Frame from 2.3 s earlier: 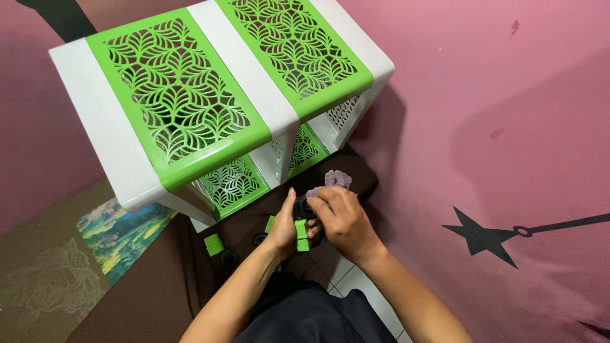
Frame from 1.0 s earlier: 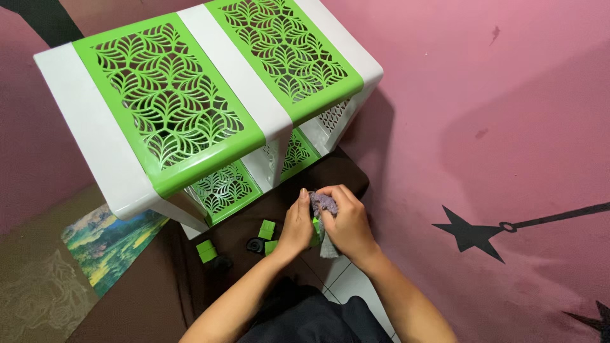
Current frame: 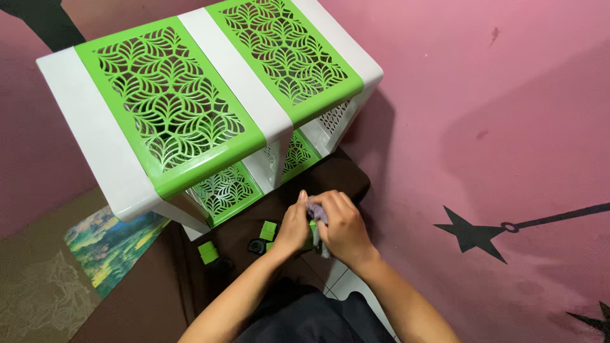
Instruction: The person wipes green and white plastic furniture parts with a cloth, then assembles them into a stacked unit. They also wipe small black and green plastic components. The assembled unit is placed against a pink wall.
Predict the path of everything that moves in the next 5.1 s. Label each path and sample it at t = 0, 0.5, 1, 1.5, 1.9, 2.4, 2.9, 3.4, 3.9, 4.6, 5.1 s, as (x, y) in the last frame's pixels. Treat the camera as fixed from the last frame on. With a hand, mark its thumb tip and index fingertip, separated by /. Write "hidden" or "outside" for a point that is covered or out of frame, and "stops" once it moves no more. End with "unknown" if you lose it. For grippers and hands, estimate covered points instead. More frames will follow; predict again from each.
black caster wheel with green mount: (312, 223) (305, 214) (295, 205) (281, 201) (282, 206) (285, 199) (284, 200) (293, 202) (294, 196) (282, 188) (295, 200)
purple-gray cloth: (318, 217) (315, 209) (313, 217) (302, 207) (300, 214) (306, 220) (299, 237) (299, 235) (312, 227) (301, 218) (314, 216)
left hand: (302, 193)/(311, 213) (294, 185)/(313, 201) (279, 182)/(312, 187) (266, 183)/(292, 192) (260, 183)/(295, 190) (279, 189)/(298, 202) (271, 188)/(293, 204) (278, 192)/(295, 201) (292, 197)/(303, 205) (282, 194)/(300, 178) (298, 202)/(307, 184)
right hand: (321, 217)/(316, 202) (318, 215)/(315, 200) (302, 227)/(301, 214) (283, 246)/(285, 226) (286, 234)/(289, 208) (298, 219)/(301, 205) (300, 233)/(288, 217) (298, 234)/(292, 219) (314, 201)/(314, 197) (300, 200)/(300, 193) (308, 190)/(308, 188)

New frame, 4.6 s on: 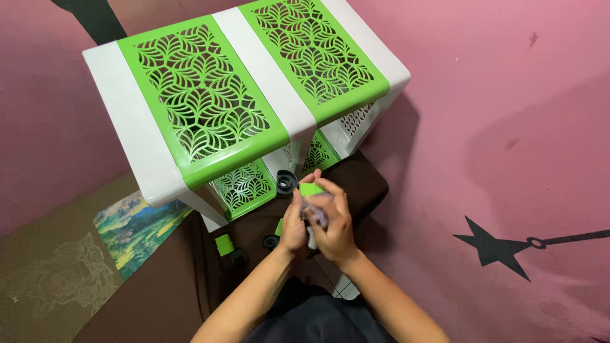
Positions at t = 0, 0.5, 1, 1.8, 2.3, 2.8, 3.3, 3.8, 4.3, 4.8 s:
black caster wheel with green mount: (297, 186) (311, 198) (303, 185) (308, 184) (309, 188) (307, 195) (308, 201) (300, 188) (310, 205) (304, 201)
purple-gray cloth: (315, 217) (329, 216) (316, 216) (324, 215) (329, 217) (336, 215) (340, 214) (344, 215) (337, 221) (334, 222)
left hand: (297, 192)/(316, 177) (313, 201)/(323, 184) (304, 194)/(319, 179) (309, 193)/(321, 180) (316, 191)/(322, 184) (317, 195)/(317, 185) (319, 198)/(312, 189) (296, 186)/(309, 186) (316, 203)/(312, 201) (299, 194)/(308, 196)
right hand: (316, 199)/(316, 192) (324, 189)/(324, 187) (311, 208)/(319, 200) (323, 201)/(323, 189) (327, 203)/(330, 196) (332, 196)/(328, 192) (331, 195)/(331, 195) (356, 186)/(344, 181) (327, 211)/(324, 192) (333, 206)/(331, 189)

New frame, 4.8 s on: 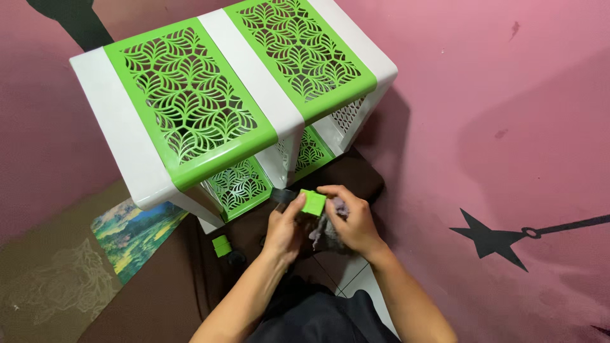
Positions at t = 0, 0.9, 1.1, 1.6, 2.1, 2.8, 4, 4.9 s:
black caster wheel with green mount: (300, 201) (286, 198) (286, 192) (298, 195) (298, 190) (298, 193) (319, 210) (311, 210)
purple-gray cloth: (330, 221) (312, 230) (311, 230) (315, 230) (323, 225) (324, 215) (333, 194) (336, 213)
left hand: (295, 195)/(304, 196) (292, 197)/(294, 192) (293, 195)/(288, 191) (305, 198)/(298, 193) (303, 189)/(299, 186) (307, 197)/(294, 194) (320, 205)/(332, 197) (298, 189)/(317, 198)
right hand: (329, 205)/(326, 188) (300, 219)/(306, 199) (303, 218)/(305, 201) (310, 217)/(314, 209) (313, 212)/(318, 201) (314, 209)/(310, 200) (327, 194)/(326, 190) (331, 204)/(330, 193)

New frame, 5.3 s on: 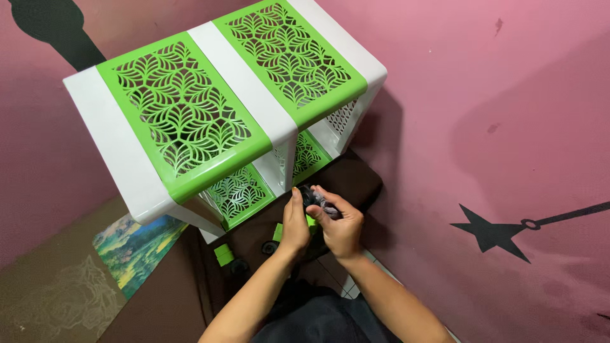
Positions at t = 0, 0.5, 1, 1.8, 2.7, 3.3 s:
black caster wheel with green mount: (308, 208) (295, 216) (298, 210) (304, 214) (309, 215) (311, 223)
purple-gray cloth: (325, 205) (315, 194) (309, 199) (317, 201) (318, 203) (309, 197)
left hand: (296, 190)/(317, 193) (289, 190)/(291, 196) (280, 190)/(297, 183) (291, 192)/(306, 187) (293, 191)/(308, 189) (300, 197)/(316, 198)
right hand: (317, 204)/(319, 190) (304, 213)/(300, 198) (308, 210)/(306, 202) (313, 211)/(312, 197) (316, 203)/(322, 201) (312, 197)/(318, 200)

